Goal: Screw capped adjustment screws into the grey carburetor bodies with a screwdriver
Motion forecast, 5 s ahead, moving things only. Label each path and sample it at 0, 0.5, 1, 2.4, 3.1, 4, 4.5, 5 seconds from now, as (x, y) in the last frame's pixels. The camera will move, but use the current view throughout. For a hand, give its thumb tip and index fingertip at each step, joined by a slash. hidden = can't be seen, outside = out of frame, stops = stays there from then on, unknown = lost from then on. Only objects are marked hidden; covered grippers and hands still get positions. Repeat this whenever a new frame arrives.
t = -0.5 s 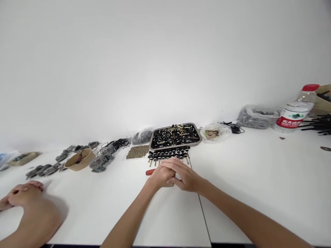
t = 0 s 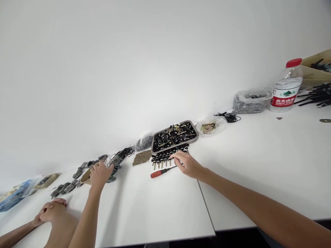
grey carburetor body: (111, 176) (106, 170) (119, 161) (165, 162) (164, 161) (168, 164) (174, 162) (173, 166)
left hand: (113, 163)/(105, 161) (115, 167)/(108, 168) (123, 157)/(116, 158) (166, 162)/(166, 151) (164, 161)/(164, 150) (166, 160)/(170, 152) (166, 161)/(174, 156) (164, 164)/(172, 156)
right hand: (176, 158)/(171, 160) (176, 159)/(172, 162) (176, 159)/(170, 158) (171, 170)/(164, 163) (168, 172)/(166, 152) (169, 164)/(171, 155) (177, 149)/(171, 160) (176, 156)/(174, 160)

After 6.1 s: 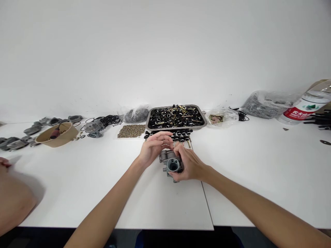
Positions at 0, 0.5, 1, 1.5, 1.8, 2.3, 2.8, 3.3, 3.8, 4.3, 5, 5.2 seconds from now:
grey carburetor body: (172, 164) (170, 166) (178, 180) stops
black-capped brass adjustment screw: hidden hidden hidden (191, 135) (192, 134) (185, 132) (174, 139) (140, 175) (152, 179) (169, 182) stops
left hand: (165, 142)/(172, 135) (164, 142)/(172, 136) (161, 139)/(168, 135) (162, 140)/(169, 136) (161, 139)/(167, 135) (166, 134)/(164, 132) (174, 142)/(174, 137) (139, 174)/(132, 176) (151, 177)/(146, 178) (162, 181)/(163, 185) (162, 186)/(160, 183) (159, 183)/(158, 178)
right hand: (170, 173)/(178, 157) (168, 179)/(172, 155) (196, 124)/(195, 129) (190, 130)/(191, 137) (193, 132)/(192, 137) (186, 128)/(187, 133) (178, 137)/(178, 140) (162, 165)/(158, 163) (165, 159)/(161, 166) (167, 155)/(163, 164) (167, 159)/(164, 167) (167, 159)/(164, 167)

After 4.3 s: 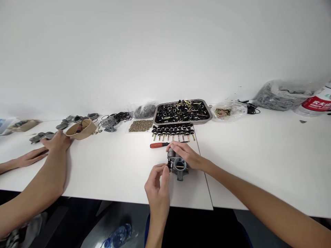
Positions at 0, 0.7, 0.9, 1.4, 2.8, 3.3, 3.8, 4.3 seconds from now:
red-handled screwdriver: (163, 145) (163, 145) (163, 145) (163, 145) (131, 110) (127, 118) (128, 125) (125, 124)
left hand: (166, 166)/(168, 170) (167, 170)/(165, 169) (164, 168)/(163, 165) (157, 152)/(158, 150) (134, 116)/(132, 113) (122, 113)/(122, 118) (126, 119)/(123, 121) (122, 118)/(119, 120)
right hand: (171, 145)/(168, 153) (171, 148)/(169, 156) (171, 149)/(169, 156) (171, 149)/(169, 156) (174, 150)/(170, 154) (174, 150)/(171, 154) (174, 150)/(170, 154) (194, 118)/(193, 119)

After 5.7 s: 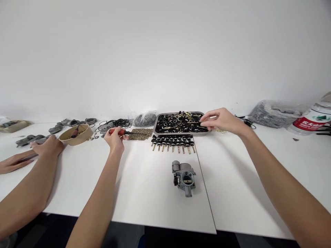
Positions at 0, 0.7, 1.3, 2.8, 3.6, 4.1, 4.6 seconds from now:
round brass valve plate: (202, 124) (186, 173) (187, 175) (186, 177) stops
right hand: (201, 124)/(201, 123) (187, 164)/(185, 164) (187, 171)/(187, 169) (184, 175)/(178, 175) (185, 174)/(183, 176) (186, 180)/(180, 177) (183, 177)/(179, 172)

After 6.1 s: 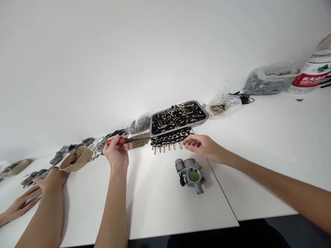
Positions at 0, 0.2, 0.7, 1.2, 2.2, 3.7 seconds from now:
red-handled screwdriver: (125, 141) (139, 141) (150, 142) (151, 143) (166, 127) (176, 150)
left hand: (121, 136)/(119, 141) (135, 135)/(133, 141) (146, 136)/(144, 139) (147, 136)/(145, 140) (172, 122)/(164, 118) (198, 162)/(194, 152)
right hand: (185, 146)/(183, 146) (184, 148)/(183, 146) (182, 152)/(181, 149) (183, 151)/(185, 151) (186, 149)/(187, 146) (192, 173)/(178, 162)

